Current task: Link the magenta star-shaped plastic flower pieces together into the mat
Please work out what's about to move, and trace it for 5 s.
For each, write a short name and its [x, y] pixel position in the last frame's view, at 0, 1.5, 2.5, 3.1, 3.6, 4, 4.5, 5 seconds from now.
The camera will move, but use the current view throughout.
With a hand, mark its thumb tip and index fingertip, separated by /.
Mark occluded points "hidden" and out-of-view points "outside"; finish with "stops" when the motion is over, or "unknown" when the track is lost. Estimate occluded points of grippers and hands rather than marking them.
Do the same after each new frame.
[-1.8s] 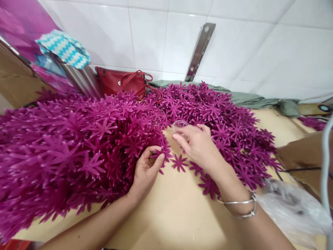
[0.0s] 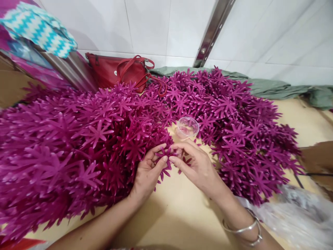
left hand: [168, 155]/[164, 145] [164, 156]/[169, 152] [163, 152]/[170, 154] [163, 152]/[163, 152] [160, 151]/[161, 153] [154, 151]/[162, 160] [170, 157]/[175, 157] [178, 158]/[174, 155]
right hand: [172, 155]/[171, 149] [175, 156]/[172, 151] [179, 136]/[177, 133] [176, 133]/[178, 135] [176, 137]/[177, 133] [166, 174]/[158, 159] [179, 156]/[181, 151] [183, 156]/[182, 152]

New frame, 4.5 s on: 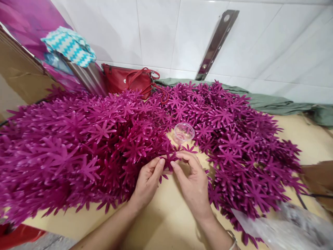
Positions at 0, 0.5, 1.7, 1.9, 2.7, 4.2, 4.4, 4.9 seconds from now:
left hand: [165, 159]/[171, 161] [172, 161]/[170, 158] [172, 165]/[170, 161] [171, 164]/[170, 161] stops
right hand: [174, 160]/[176, 155] [178, 160]/[177, 157] [176, 166]/[172, 163] [177, 166]/[172, 164] [181, 163]/[180, 163] [178, 163]/[177, 164] [177, 163]/[179, 168] [181, 160]/[184, 165]

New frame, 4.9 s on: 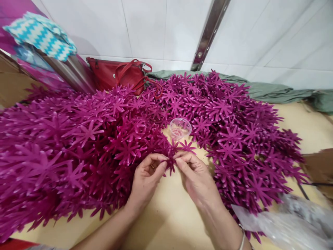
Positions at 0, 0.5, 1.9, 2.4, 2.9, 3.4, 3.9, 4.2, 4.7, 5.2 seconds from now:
magenta star-shaped flower piece: hidden hidden [181, 162] [191, 163] [188, 162] [184, 161] [171, 163] [181, 175] stops
magenta star-shaped flower piece: hidden hidden hidden hidden hidden hidden hidden hidden [167, 159] [159, 162]
left hand: [167, 161]/[164, 160] [155, 154]/[154, 150] [160, 156]/[160, 158] [160, 157]/[159, 158] [160, 157]/[159, 157] [158, 155]/[158, 156] [167, 161]/[164, 162] [162, 158]/[159, 158] [164, 159]/[166, 157] [156, 159]/[159, 154]
right hand: [178, 158]/[181, 164] [198, 146]/[191, 144] [178, 158]/[177, 154] [185, 153]/[187, 165] unknown

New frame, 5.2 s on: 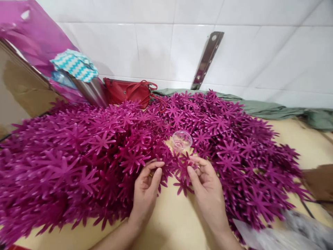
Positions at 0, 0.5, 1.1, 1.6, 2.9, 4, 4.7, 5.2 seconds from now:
mat of linked magenta plastic flowers: [126, 158] [131, 160] [131, 160] [132, 162] [135, 167] [134, 161] stops
magenta star-shaped flower piece: [162, 172] [193, 205] [189, 196] [197, 212] [198, 229] [209, 244] [206, 236] outside
left hand: [160, 168]/[163, 164] [179, 213]/[195, 207] [179, 199]/[180, 187] [183, 217]/[190, 207] [181, 223]/[189, 215] [194, 241]/[206, 236] [192, 233]/[205, 228] outside
right hand: [190, 165]/[190, 159] [202, 165]/[197, 158] [188, 166]/[183, 156] [175, 175]/[168, 170] [195, 175]/[186, 171] [187, 174]/[183, 163] [192, 181]/[185, 163] [233, 169]/[235, 149]

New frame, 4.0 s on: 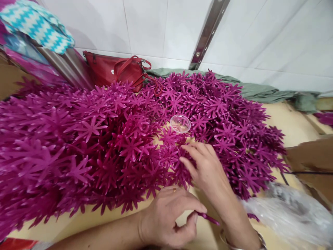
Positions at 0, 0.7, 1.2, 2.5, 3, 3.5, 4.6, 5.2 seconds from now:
mat of linked magenta plastic flowers: [130, 148] [129, 148] [129, 148] [121, 151] [121, 150] [125, 149] [120, 150] [121, 150]
magenta star-shaped flower piece: [208, 218] [206, 212] [217, 241] [204, 207] [145, 153] [170, 155] [170, 155] hidden
magenta star-shaped flower piece: hidden hidden hidden [181, 137] [182, 139] hidden [177, 141] [180, 144]
left hand: [194, 216]/[206, 212] [192, 210]/[205, 206] [198, 236]/[214, 234] [188, 210]/[199, 202] [160, 151]/[159, 148] [172, 159]/[167, 155] [168, 154]/[167, 157] [158, 150]/[155, 146]
right hand: [185, 157]/[182, 148] [190, 164]/[183, 147] [233, 151]/[238, 131] [169, 156]/[153, 149] [185, 146]/[182, 142] [173, 154]/[173, 154] [175, 152]/[173, 156] [186, 146]/[187, 146]

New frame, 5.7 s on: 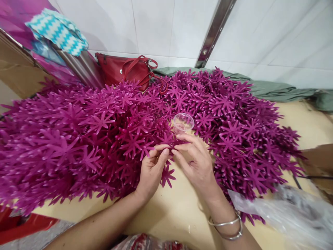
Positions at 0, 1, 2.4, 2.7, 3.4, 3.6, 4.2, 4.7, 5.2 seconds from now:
magenta star-shaped flower piece: [183, 141] [183, 142] [182, 143] [183, 143] [186, 143] [185, 143] [182, 141] [181, 146] [176, 147]
right hand: [176, 150]/[174, 149] [187, 141]/[190, 143] [186, 142]/[179, 149] [188, 141]/[183, 135] [197, 137]/[198, 139] [198, 138]/[197, 137] [176, 147]/[174, 146] [186, 143]/[186, 153] [173, 152]/[176, 152]

